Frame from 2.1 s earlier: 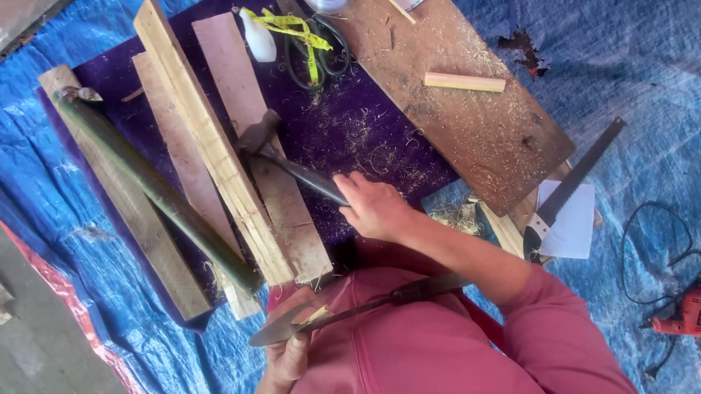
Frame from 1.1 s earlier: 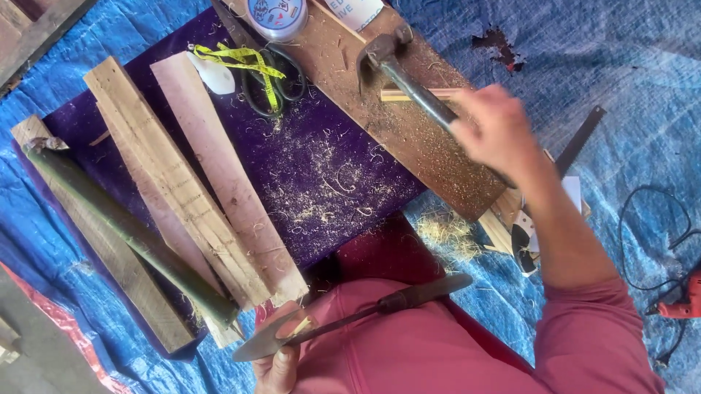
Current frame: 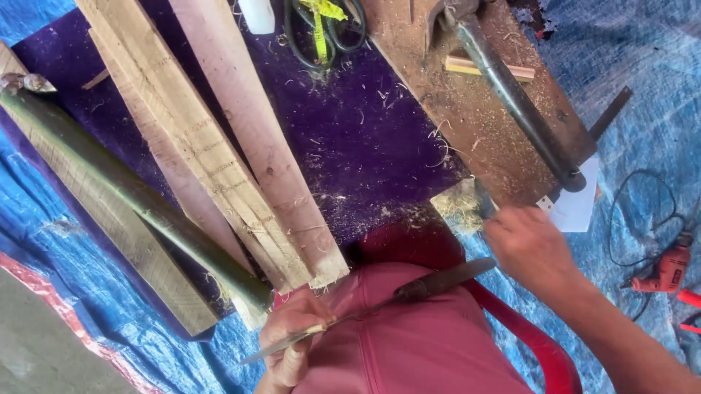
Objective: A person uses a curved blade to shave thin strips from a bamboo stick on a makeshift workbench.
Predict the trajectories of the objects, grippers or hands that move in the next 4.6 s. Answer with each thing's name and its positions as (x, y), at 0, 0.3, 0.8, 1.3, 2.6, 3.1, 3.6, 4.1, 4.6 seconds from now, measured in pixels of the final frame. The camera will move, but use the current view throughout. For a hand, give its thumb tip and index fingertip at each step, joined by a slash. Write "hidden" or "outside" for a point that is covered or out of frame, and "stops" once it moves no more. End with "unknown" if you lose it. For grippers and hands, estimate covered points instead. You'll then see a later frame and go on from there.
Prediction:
curved sickle with wooden handle: (372, 306) (402, 310) (410, 306) (418, 302) (666, 129) (428, 273) (396, 264) (404, 246) (403, 256)
thin bamboo stick: (312, 331) (331, 335) (346, 348) (358, 343) (352, 224) (381, 205) (372, 232) (369, 224) (390, 207)
left hand: (303, 342)/(328, 327) (325, 349)/(347, 329) (347, 361)/(357, 335) (357, 353)/(368, 331) (347, 247)/(372, 235) (362, 238)/(380, 255) (346, 260)/(362, 279) (342, 248)/(360, 262) (368, 233)/(381, 251)
right hand: (494, 220)/(487, 226) (389, 200)/(370, 188) (398, 229)/(387, 227) (418, 179)/(401, 164) (662, 177)/(620, 167) (451, 277)/(400, 217) (413, 260)/(371, 217) (423, 249)/(382, 203) (405, 261)/(368, 208)

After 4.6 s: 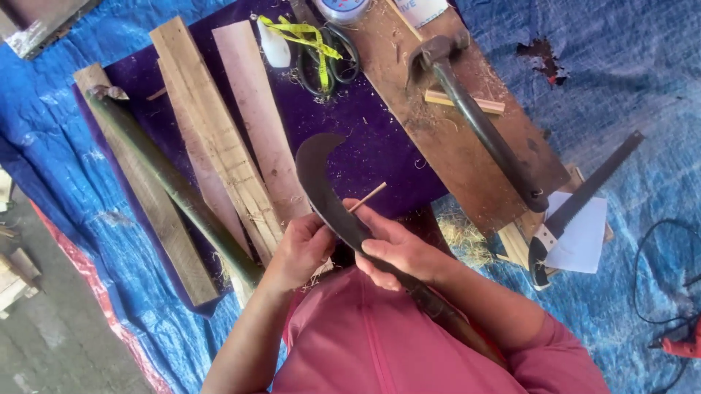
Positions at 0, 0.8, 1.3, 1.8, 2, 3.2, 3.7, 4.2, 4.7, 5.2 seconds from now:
curved sickle with wooden handle: (364, 243) (373, 233) (369, 231) (361, 236) (358, 254) (366, 224) (348, 243) (375, 229) (419, 210) (393, 229)
thin bamboo stick: (359, 204) (340, 216) (335, 214) (339, 210) (342, 209) (314, 217) (313, 223) (320, 220) (361, 210) (350, 197)
left hand: (339, 223)/(348, 240) (319, 237)/(336, 237) (313, 234)/(329, 224) (317, 232)/(334, 222) (319, 228)/(333, 218) (292, 237)/(306, 227) (300, 238)/(309, 248) (294, 239)/(310, 232) (343, 235)/(348, 230) (331, 217)/(349, 218)
right hand: (363, 247)/(340, 202) (372, 246)/(346, 200) (371, 242)/(352, 185) (368, 244)/(353, 185) (363, 263)/(333, 215) (363, 223)/(339, 185) (346, 238)/(320, 203) (372, 219)/(353, 180) (417, 203)/(399, 163) (397, 224)/(376, 182)

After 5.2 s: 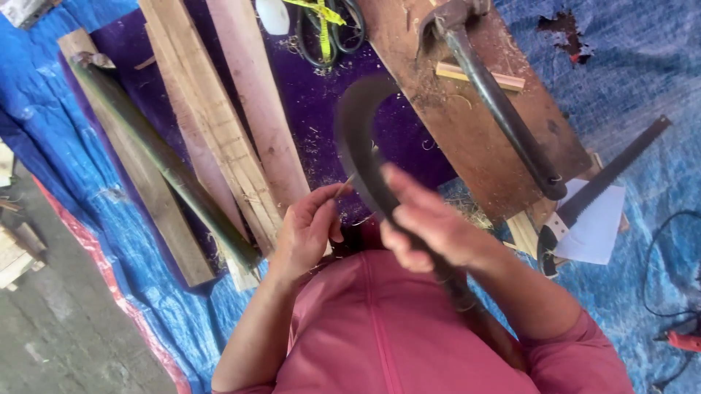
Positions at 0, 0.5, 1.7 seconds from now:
curved sickle with wooden handle: (394, 217) (347, 243) (357, 236)
thin bamboo stick: (350, 182) (343, 194) (335, 209)
left hand: (329, 202)/(349, 203) (315, 220)/(324, 239) (305, 229)/(328, 228)
right hand: (399, 212)/(378, 166) (350, 236)/(328, 194) (358, 228)/(336, 193)

